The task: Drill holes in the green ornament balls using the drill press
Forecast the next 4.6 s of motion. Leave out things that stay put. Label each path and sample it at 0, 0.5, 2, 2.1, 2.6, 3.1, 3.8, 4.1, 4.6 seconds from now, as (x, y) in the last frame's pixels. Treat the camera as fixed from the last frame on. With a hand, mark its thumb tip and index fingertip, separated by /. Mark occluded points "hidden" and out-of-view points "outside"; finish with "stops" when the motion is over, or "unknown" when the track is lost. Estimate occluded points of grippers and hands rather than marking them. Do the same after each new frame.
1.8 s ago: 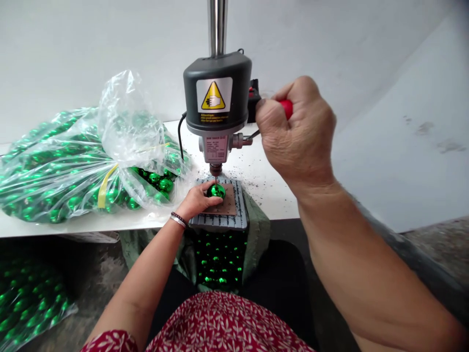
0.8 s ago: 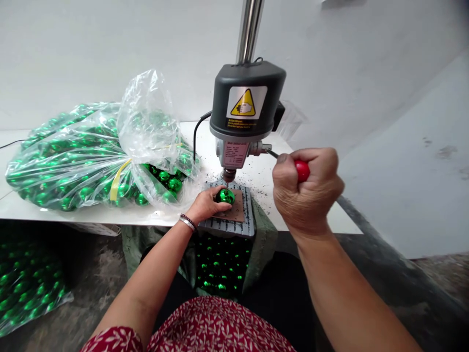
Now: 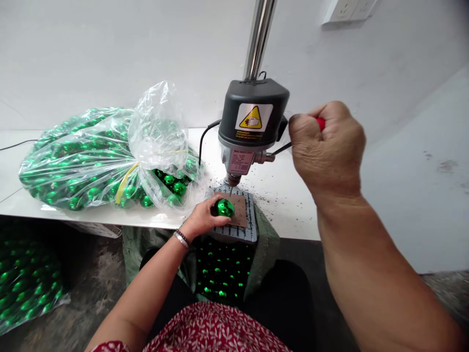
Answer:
drill press feed lever with red knob: (318, 125) (319, 127) (316, 103) (317, 104) (316, 147) (305, 175) (299, 185) (317, 114) (319, 114)
shiny green ornament ball: (174, 200) (174, 200) (174, 200) (174, 200) (174, 200) (174, 200) (174, 200) (174, 200) (187, 201)
left hand: (230, 222)/(228, 202) (181, 190)/(183, 182) (231, 207)/(225, 193) (232, 208)/(225, 193) (231, 210)/(228, 196) (231, 210)/(229, 197) (232, 211)/(229, 198) (230, 219)/(228, 203) (184, 197)/(183, 192)
right hand: (297, 116)/(302, 127) (298, 118)/(302, 129) (299, 96)/(318, 112) (298, 98)/(318, 113) (295, 135)/(301, 145) (289, 160)/(291, 168) (284, 168)/(287, 173) (295, 107)/(303, 120) (298, 107)/(306, 120)

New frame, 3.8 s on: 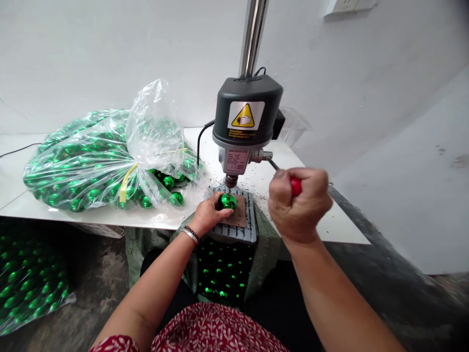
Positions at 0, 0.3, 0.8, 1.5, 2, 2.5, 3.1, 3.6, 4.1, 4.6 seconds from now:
drill press feed lever with red knob: (295, 186) (312, 112) (314, 112) (313, 112) (313, 112) (312, 112) (313, 112) (313, 114) (311, 143) (300, 176)
shiny green ornament ball: (176, 199) (176, 199) (187, 201) (209, 203) (221, 200) (224, 200) (226, 200) stops
left hand: (231, 211)/(228, 199) (228, 220)/(227, 204) (182, 198)/(182, 193) (211, 199)/(211, 193) (224, 206)/(220, 192) (226, 208)/(221, 192) (229, 208)/(224, 191) (232, 212)/(230, 192) (232, 212)/(231, 195) (232, 213)/(232, 200)
right hand: (279, 168)/(283, 173) (290, 105)/(298, 118) (293, 105)/(302, 118) (289, 106)/(302, 118) (292, 104)/(306, 117) (292, 105)/(304, 118) (290, 107)/(304, 118) (291, 108)/(302, 119) (289, 133)/(296, 141) (283, 162)/(289, 170)

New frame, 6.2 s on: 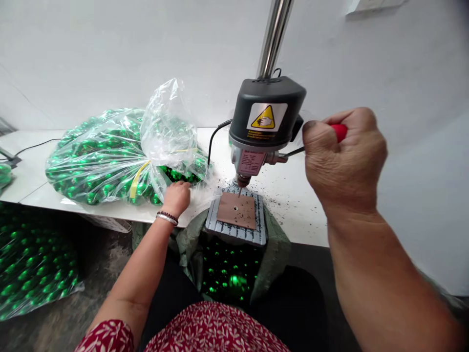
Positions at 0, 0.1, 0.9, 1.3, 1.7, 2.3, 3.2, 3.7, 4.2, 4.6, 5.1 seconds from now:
drill press feed lever with red knob: (337, 133) (337, 136) (335, 137) (334, 137) (335, 140) (329, 165) (317, 187) (338, 121) (339, 123) (337, 126) (336, 126)
shiny green ornament ball: (196, 197) (199, 198) (222, 198) (233, 197) (239, 205) (239, 204) (239, 204) (229, 246) hidden hidden hidden
left hand: (193, 194)/(194, 191) (185, 201)/(183, 197) (221, 194)/(223, 195) (236, 202)/(233, 192) (239, 213)/(237, 196) (241, 215)/(239, 196) (242, 215)/(239, 198) (216, 204)/(218, 197) (180, 197)/(178, 191) (227, 213)/(224, 194) (230, 211)/(229, 194)
right hand: (308, 126)/(317, 133) (307, 127)/(316, 134) (307, 127)/(316, 136) (310, 126)/(314, 135) (312, 129)/(313, 137) (306, 154)/(313, 160) (300, 168)/(305, 175) (314, 117)/(321, 128) (311, 117)/(320, 126) stops

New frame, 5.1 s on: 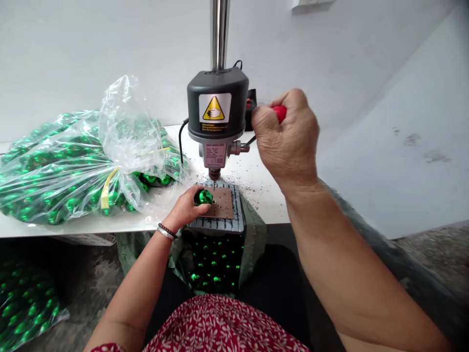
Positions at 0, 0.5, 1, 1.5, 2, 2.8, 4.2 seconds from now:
drill press feed lever with red knob: (279, 113) (278, 113) (279, 115) (278, 146) (273, 166) (270, 175) (278, 149)
shiny green ornament ball: (204, 198) (210, 197) (216, 197) (215, 197) (216, 197) (216, 198) hidden
left hand: (208, 206)/(205, 189) (212, 206)/(209, 189) (218, 205)/(216, 188) (218, 206)/(217, 190) (218, 207)/(217, 189) (220, 207)/(218, 197) (167, 186)/(168, 174)
right hand: (257, 107)/(267, 117) (256, 107)/(265, 116) (257, 110)/(265, 119) (259, 136)/(266, 143) (256, 156)/(262, 162) (252, 166)/(259, 169) (255, 140)/(264, 146)

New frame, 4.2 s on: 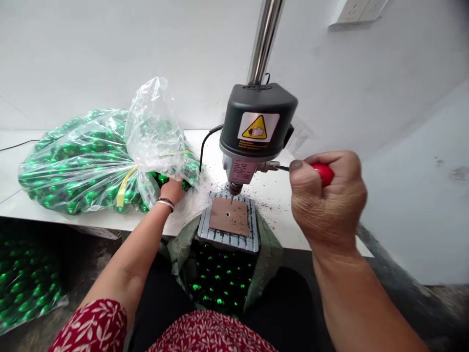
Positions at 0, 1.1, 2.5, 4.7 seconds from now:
drill press feed lever with red knob: (322, 175) (320, 173) (317, 185) (327, 149)
shiny green ornament ball: hidden (213, 211) (231, 209) hidden
left hand: (181, 190)/(183, 178) (221, 221)/(216, 201) (235, 219)/(232, 201) (180, 188)/(175, 180)
right hand: (296, 162)/(302, 168) (296, 160)/(302, 166) (296, 169)/(302, 175) (300, 138)/(310, 147)

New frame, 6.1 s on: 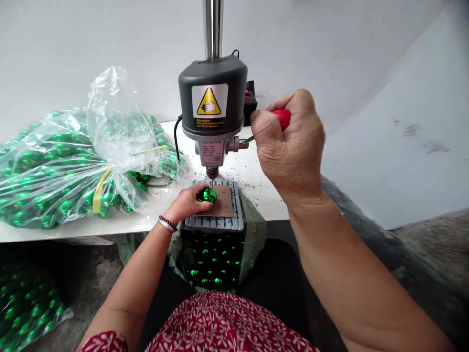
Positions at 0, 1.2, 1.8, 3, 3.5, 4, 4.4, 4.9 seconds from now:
drill press feed lever with red knob: (281, 119) (282, 127) (276, 161) (280, 122) (281, 125) (282, 130) stops
shiny green ornament ball: hidden hidden hidden hidden hidden (162, 176) (191, 205) (206, 199)
left hand: (209, 204)/(211, 190) (217, 205)/(213, 188) (217, 206)/(213, 189) (215, 212)/(212, 192) (169, 178)/(172, 177) (168, 174)/(165, 176) (189, 210)/(191, 195) (208, 204)/(206, 190)
right hand: (257, 108)/(265, 120) (255, 120)/(267, 126) (255, 147)/(264, 157) (255, 113)/(266, 125) (253, 116)/(266, 125) (255, 119)/(265, 129) (256, 120)/(267, 127) (257, 119)/(263, 126)

